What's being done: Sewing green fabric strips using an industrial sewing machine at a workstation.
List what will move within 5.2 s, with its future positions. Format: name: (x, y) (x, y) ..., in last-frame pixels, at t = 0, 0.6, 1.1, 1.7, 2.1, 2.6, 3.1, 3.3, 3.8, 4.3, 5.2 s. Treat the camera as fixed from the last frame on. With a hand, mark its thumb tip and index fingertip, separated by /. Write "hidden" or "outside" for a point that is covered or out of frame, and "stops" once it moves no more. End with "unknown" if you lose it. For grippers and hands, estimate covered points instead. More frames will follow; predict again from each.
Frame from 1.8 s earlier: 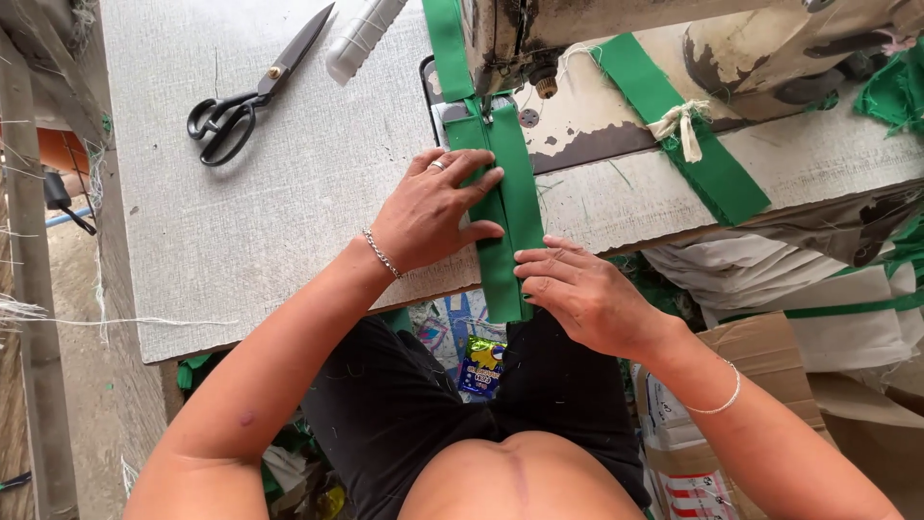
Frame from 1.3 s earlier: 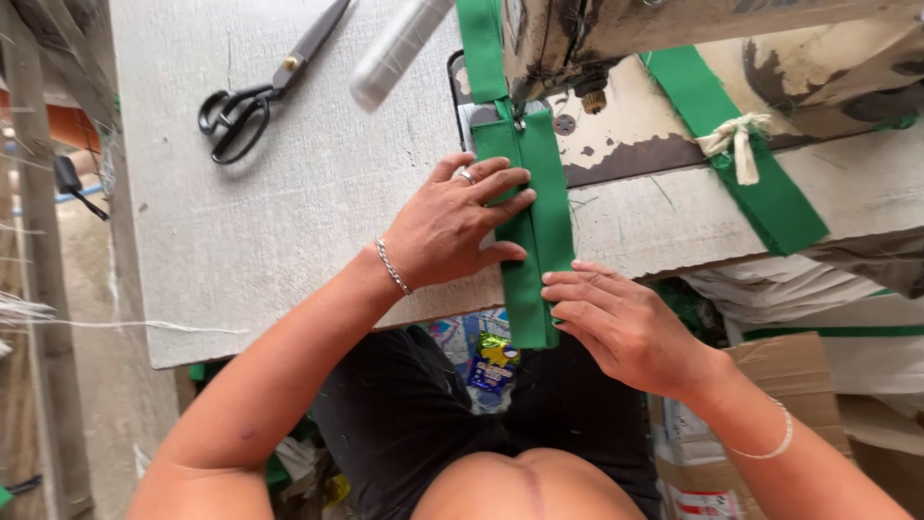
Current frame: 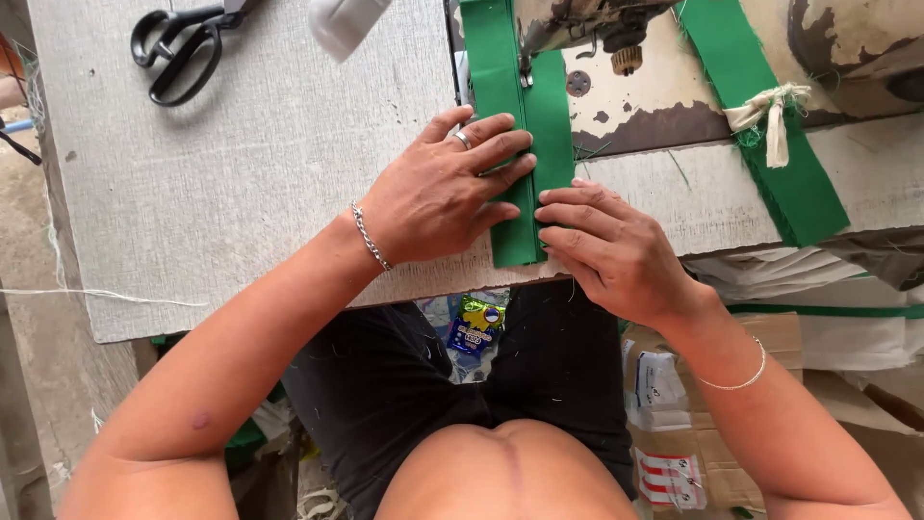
green fabric zipper panel: (521, 137) (520, 126) (515, 83) (513, 87) (514, 85) (511, 72) (501, 19) (511, 35) outside outside outside
left hand: (525, 214)/(530, 164) (513, 208)/(529, 166) (510, 185)/(530, 141) (509, 202)/(530, 171) (506, 209)/(528, 171) (512, 217)/(531, 173) (494, 135)/(508, 69) (498, 138)/(515, 62) (505, 135)/(516, 60) (506, 130)/(516, 53) (497, 108)/outside
right hand: (541, 242)/(535, 237) (546, 230)/(537, 220) (534, 172)/(538, 167) (562, 198)/(536, 184) (543, 194)/(536, 182) (557, 193)/(533, 177) (552, 103)/(541, 92) (551, 100)/(541, 89) (541, 102)/(526, 93) outside outside

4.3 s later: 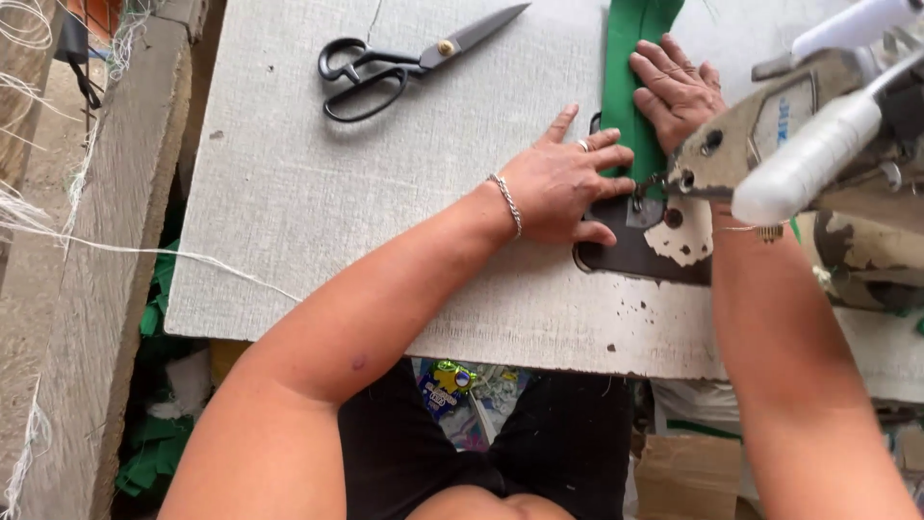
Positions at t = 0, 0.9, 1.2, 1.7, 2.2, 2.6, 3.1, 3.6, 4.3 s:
green fabric zipper panel: (630, 84) (642, 85) (637, 107) stops
left hand: (617, 243)/(634, 186) (610, 223)/(621, 138) (614, 215)/(612, 146) (407, 464)/(387, 420) (377, 436)/(354, 386) (246, 309)/(240, 331) (215, 131)/(209, 146) (245, 150)/(244, 151) (164, 353)/(155, 331)
right hand: (638, 95)/(632, 59) (734, 21)/outside (679, 180)/(676, 153) (665, 282)/(677, 254) (646, 302)/(661, 295) outside outside (766, 417)/(774, 408) (740, 393)/(745, 395)

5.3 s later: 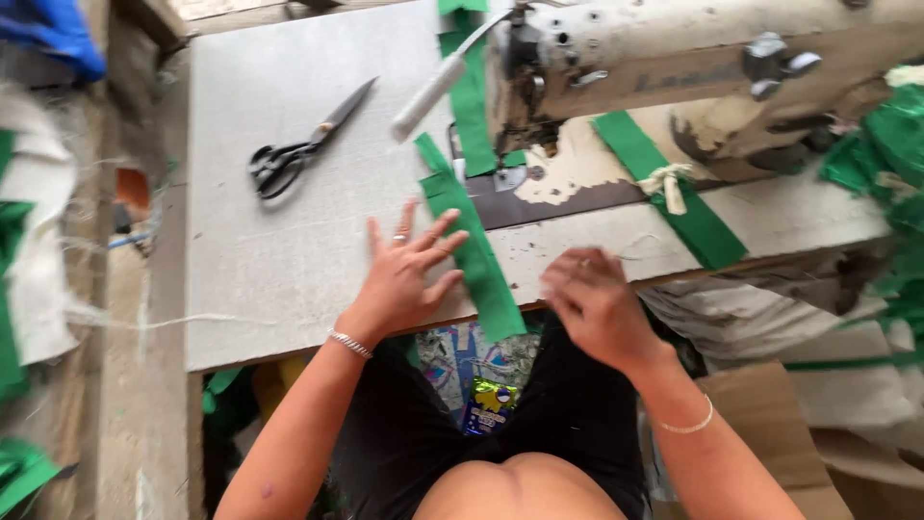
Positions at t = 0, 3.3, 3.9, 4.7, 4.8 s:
green fabric strip with zipper: (471, 246) (442, 227) stops
plain green fabric strip: hidden (509, 342) (488, 350) (479, 344) (480, 346)
left hand: (457, 274)/(468, 237) (474, 365)/(481, 348) (481, 348)/(480, 349) (469, 350)/(468, 349) (470, 350)/(467, 350)
right hand: (543, 292)/(541, 280) (527, 352)/(522, 326) (499, 357)/(497, 348) (486, 353)/(493, 349) (487, 356)/(494, 351)

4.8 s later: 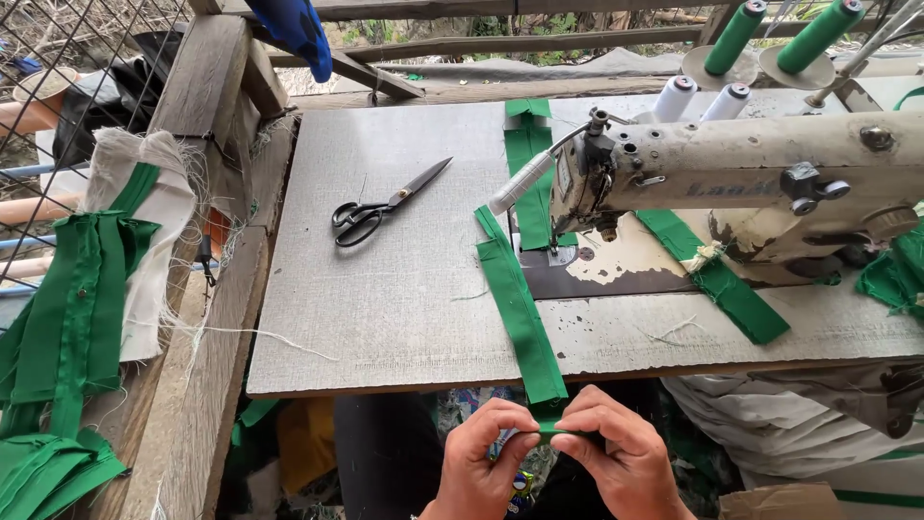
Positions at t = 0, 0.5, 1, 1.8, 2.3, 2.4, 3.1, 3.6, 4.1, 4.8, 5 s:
plain green fabric strip: (547, 428) (545, 420) (552, 424) (546, 401) (543, 396) (545, 397) (548, 402) (560, 418) (554, 445) (570, 423) (572, 422)
left hand: (536, 431)/(534, 430) (531, 427)/(531, 431) (542, 428)/(539, 426) (528, 389)/(532, 388) (526, 386)/(532, 384) (528, 388)/(533, 384) (528, 393)/(533, 396) (545, 412)/(552, 415) (557, 428)/(561, 428) (560, 424)/(558, 417) (568, 434)/(570, 418)
right hand: (555, 439)/(561, 435) (553, 428)/(563, 435) (554, 436)/(555, 422) (572, 386)/(560, 374) (555, 394)/(555, 381) (556, 394)/(557, 384) (568, 387)/(565, 389) (577, 393)/(571, 395) (577, 408)/(573, 409) (577, 415)/(577, 416) (580, 418)/(583, 419)

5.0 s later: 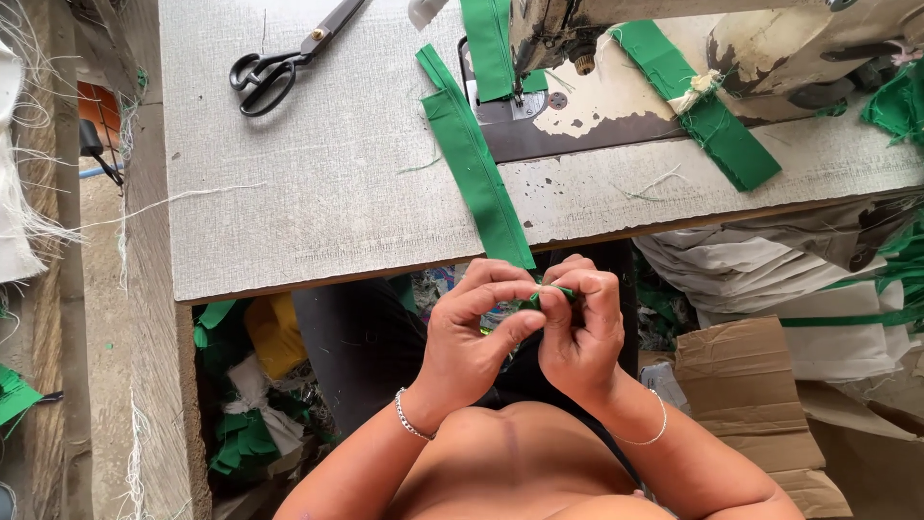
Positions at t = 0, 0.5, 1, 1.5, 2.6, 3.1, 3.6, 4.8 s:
green fabric strip with zipper: (475, 162) (475, 162) (481, 171) (520, 208) (512, 203) (510, 194) (512, 182) (517, 167)
plain green fabric strip: (540, 296) (541, 295) (569, 310) (562, 217) (558, 212) (555, 197) (549, 195) (561, 187)
left hand: (536, 309)/(538, 292) (528, 297)/(532, 290) (485, 152)/(461, 103) (526, 223)/(517, 164) (526, 221)/(518, 163) (526, 219)/(513, 163) (525, 219)/(515, 163) (528, 165)/(517, 101)
right hand: (549, 291)/(552, 290) (541, 295)/(538, 283) (568, 299)/(566, 296) (534, 167)/(537, 160) (531, 154)/(533, 153) (537, 143)/(553, 123) (529, 174)/(523, 156) (532, 128)/(521, 112)

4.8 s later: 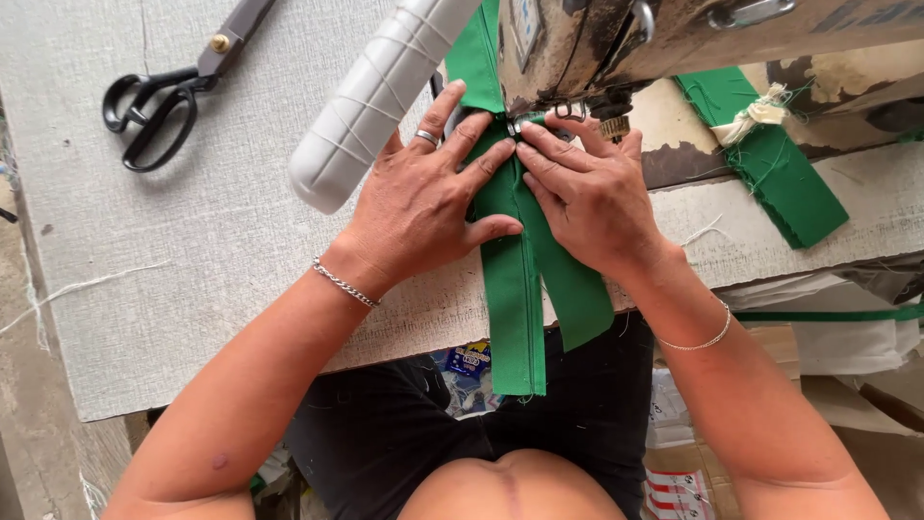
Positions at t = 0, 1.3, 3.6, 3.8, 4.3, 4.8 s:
plain green fabric strip: (567, 260) (570, 234) (570, 234) (566, 212) (560, 172) (546, 215)
left hand: (523, 227)/(507, 139) (517, 220)/(512, 140) (517, 226)/(513, 149) (519, 223)/(512, 142) (522, 166)/(530, 153) (542, 231)/(531, 233)
right hand: (527, 169)/(513, 149) (904, 141)/(919, 105) unknown

